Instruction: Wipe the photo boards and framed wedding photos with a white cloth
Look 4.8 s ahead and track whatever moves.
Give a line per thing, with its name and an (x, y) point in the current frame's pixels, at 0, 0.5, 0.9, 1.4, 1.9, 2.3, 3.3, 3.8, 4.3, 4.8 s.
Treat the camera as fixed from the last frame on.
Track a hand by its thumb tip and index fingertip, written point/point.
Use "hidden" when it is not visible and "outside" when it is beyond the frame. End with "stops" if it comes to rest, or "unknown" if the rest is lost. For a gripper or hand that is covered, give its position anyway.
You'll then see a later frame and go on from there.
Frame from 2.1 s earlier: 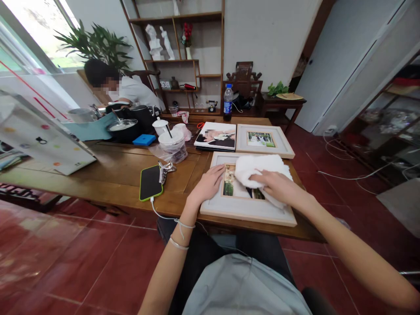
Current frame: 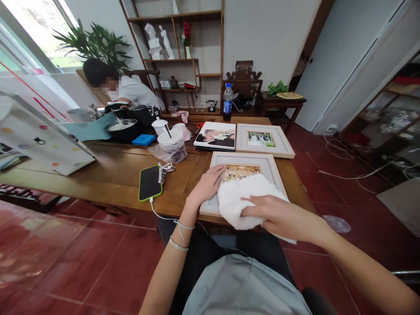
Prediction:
white fluffy cloth: (249, 199) (251, 172) (251, 190) (246, 187) (225, 155) (251, 158) (252, 203) (255, 162) (256, 180) (256, 181)
right hand: (266, 216)/(243, 221) (255, 187)/(238, 184) (260, 208)/(240, 210) (254, 203)/(236, 202) (232, 166)/(219, 162) (255, 170)/(241, 168) (259, 225)/(237, 224) (257, 175)/(241, 173) (257, 197)/(242, 196) (261, 198)/(244, 194)

